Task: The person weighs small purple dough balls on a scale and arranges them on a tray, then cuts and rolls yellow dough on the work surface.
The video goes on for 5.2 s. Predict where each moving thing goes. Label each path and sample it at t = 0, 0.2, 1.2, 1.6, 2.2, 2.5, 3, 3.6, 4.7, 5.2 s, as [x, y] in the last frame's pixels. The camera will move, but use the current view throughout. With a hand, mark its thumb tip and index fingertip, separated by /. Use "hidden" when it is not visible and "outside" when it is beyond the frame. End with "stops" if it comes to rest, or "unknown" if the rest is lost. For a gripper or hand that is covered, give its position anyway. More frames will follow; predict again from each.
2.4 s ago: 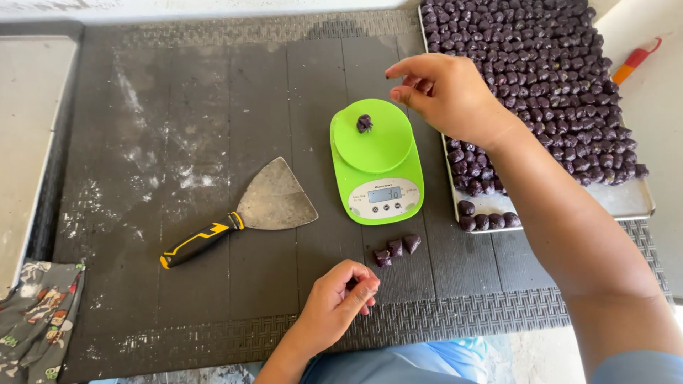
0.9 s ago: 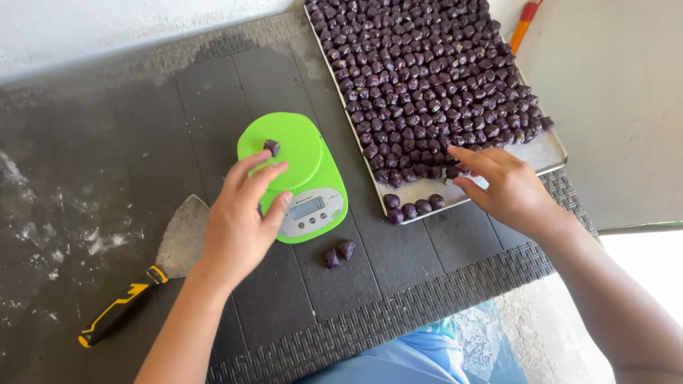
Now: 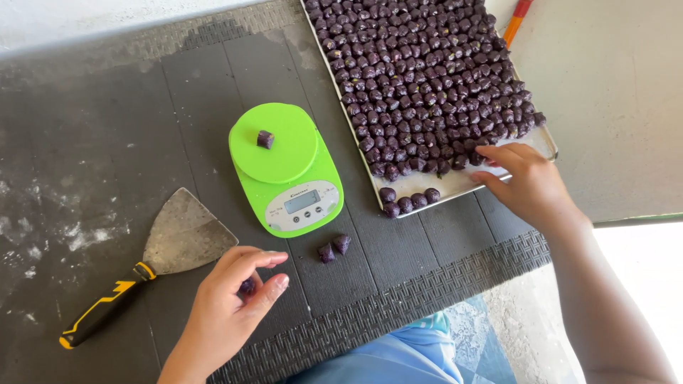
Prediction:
purple dough ball: [265, 139] [265, 139] [367, 151] [418, 157] [491, 161] [474, 157] hidden hidden hidden hidden
purple dough ball: [327, 253] [327, 253] [327, 253] [300, 224] [272, 142] [272, 142] [272, 142] [271, 147] [497, 155] hidden
purple dough ball: [246, 287] [258, 288] [288, 300] [280, 262] [267, 207] [322, 276] [317, 304] [283, 297] [212, 145] [286, 292]
left hand: [283, 281]/[287, 259] [294, 282]/[297, 263] [309, 292]/[313, 277] [304, 234]/[300, 215] [276, 219]/[276, 188] [331, 294]/[329, 269] [334, 308]/[333, 287] [294, 296]/[293, 287] [219, 153]/[221, 122] [296, 305]/[295, 276]
right hand: [476, 175]/[480, 151] [456, 167]/[467, 155] [282, 161]/[254, 149] [388, 172]/[384, 151] [492, 170]/[482, 145] [474, 171]/[478, 148] [339, 305]/[324, 294] [275, 152]/[276, 135] [499, 167]/[490, 143] [433, 210]/[419, 202]

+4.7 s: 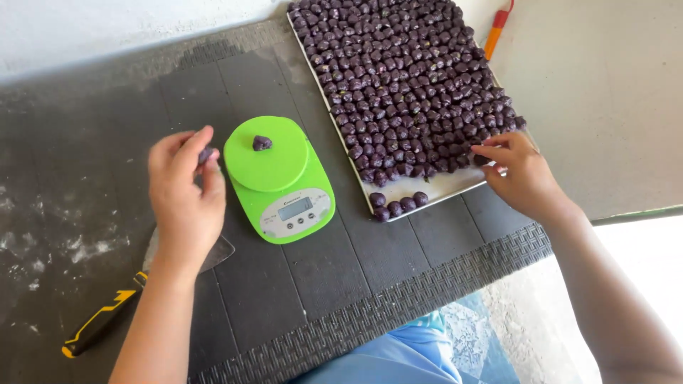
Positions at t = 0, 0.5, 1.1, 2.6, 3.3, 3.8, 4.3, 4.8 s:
purple dough ball: [261, 143] [261, 143] [261, 143] [483, 156] hidden hidden hidden hidden
purple dough ball: [205, 156] [279, 293] [293, 312] [260, 154] stops
left hand: [212, 163]/[214, 134] [288, 307]/[288, 280] [305, 316]/[299, 310] [212, 249]/[222, 228] [330, 277]/[341, 260] [283, 260]/[355, 227] [291, 360]/[302, 280] [209, 266]/[286, 231]
right hand: [484, 170]/[474, 148] [417, 212]/[403, 204] [302, 188]/[277, 180] [479, 166]/[478, 141] [444, 213]/[444, 207] outside outside/[221, 380] [368, 201]/[369, 181]

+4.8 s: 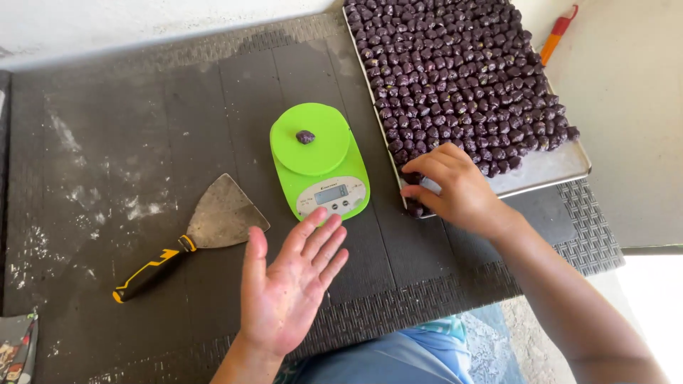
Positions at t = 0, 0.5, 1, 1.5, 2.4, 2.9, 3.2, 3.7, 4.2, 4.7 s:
purple dough ball: [305, 137] [305, 137] [294, 198] [285, 252] [252, 250] stops
left hand: [252, 231]/[324, 209] [243, 236]/[304, 226] [254, 228]/[291, 228] [292, 264]/[282, 236] [307, 226]/[370, 209] [323, 304]/[337, 237] [239, 234]/[332, 208] [222, 256]/[296, 220] [241, 264]/[306, 247] [250, 264]/[304, 250]
right hand: [403, 193]/[406, 173] [406, 175]/[386, 157] [290, 228]/[295, 213] [499, 168]/[489, 162] [362, 270]/[373, 258] [305, 368]/[261, 315] [372, 286]/[361, 279] [435, 193]/[424, 169] [468, 199]/[438, 182] [450, 197]/[451, 175]

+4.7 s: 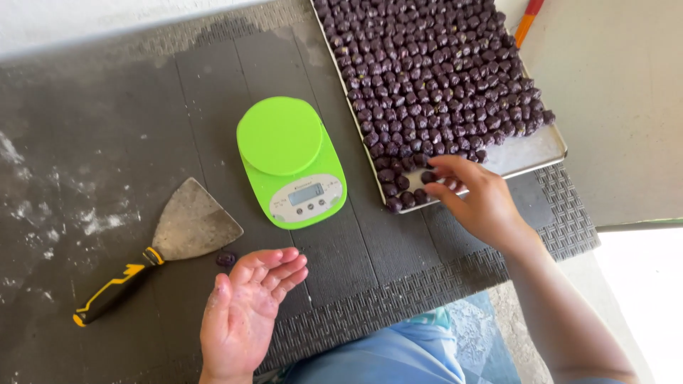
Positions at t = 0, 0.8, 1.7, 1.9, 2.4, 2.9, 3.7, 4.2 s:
purple dough ball: hidden hidden [490, 162] [452, 183] hidden hidden hidden hidden
left hand: [220, 281]/[279, 260] [250, 296]/[291, 274] [256, 296]/[289, 280] [256, 297]/[289, 281] [248, 300]/[280, 284] [260, 284]/[291, 274] [261, 293]/[291, 282] [263, 288]/[296, 278]
right hand: [430, 192]/[430, 169] [423, 202]/[418, 169] [484, 167]/[489, 154] [451, 189]/[453, 169] [446, 176]/[439, 156] [461, 183]/[467, 166] [465, 174]/[454, 153] [452, 182]/[449, 155]

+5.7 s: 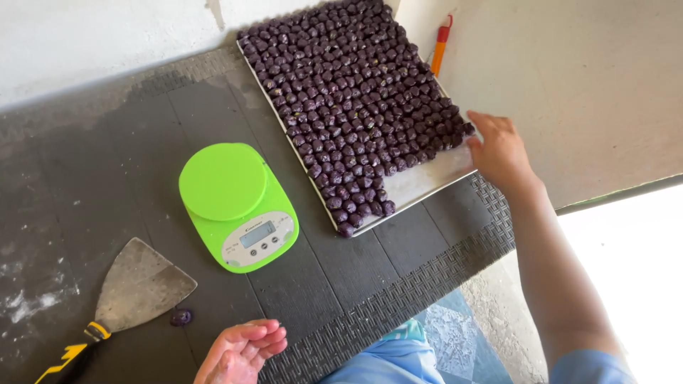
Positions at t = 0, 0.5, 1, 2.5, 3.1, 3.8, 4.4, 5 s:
purple dough ball: [468, 129] [402, 172] hidden hidden hidden hidden hidden hidden
purple dough ball: hidden hidden hidden [459, 152] [399, 199] [400, 205] hidden hidden
left hand: [227, 349]/[260, 332] [245, 341]/[273, 329] [242, 348]/[269, 336] [242, 336]/[273, 325] [235, 334]/[263, 324] [250, 333]/[279, 324] [259, 325]/[289, 317] [286, 297]/[308, 292]
right hand: [475, 139]/[471, 114] [408, 183]/[400, 164] [465, 140]/[452, 119] [453, 157]/[458, 128] [410, 201]/[406, 181] [405, 182]/[401, 163] [445, 152]/[444, 142] [406, 187]/[401, 180]

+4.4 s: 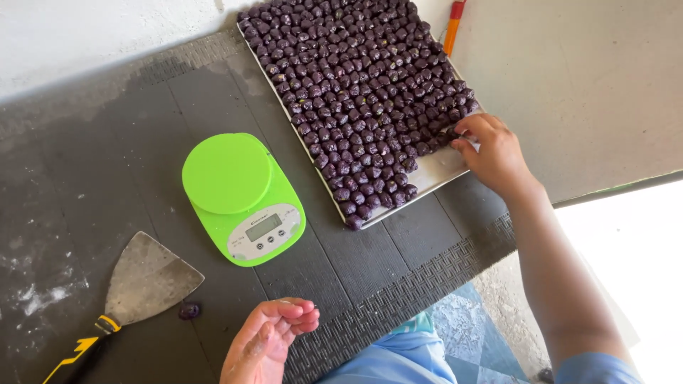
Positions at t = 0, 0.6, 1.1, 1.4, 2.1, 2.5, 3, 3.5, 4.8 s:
lump of yellow dough: hidden hidden hidden hidden hidden hidden hidden [117, 233] [115, 189]
purple dough ball: hidden hidden [450, 147] [421, 186] hidden hidden hidden hidden hidden
left hand: [267, 321]/[298, 312] [293, 293]/[316, 287] [348, 212]/[352, 206] [411, 176]/[421, 170] [422, 160]/[428, 145] [396, 189]/[401, 140] [387, 246]/[388, 194] [361, 206]/[363, 170] [169, 201]/[117, 163]
right hand: [458, 140]/[457, 129] [417, 177]/[411, 171] [447, 154]/[451, 145] [416, 197]/[424, 178] [470, 120]/[469, 96] [436, 192]/[435, 160] [421, 198]/[417, 181] [431, 156]/[429, 139] [310, 286]/[293, 271]

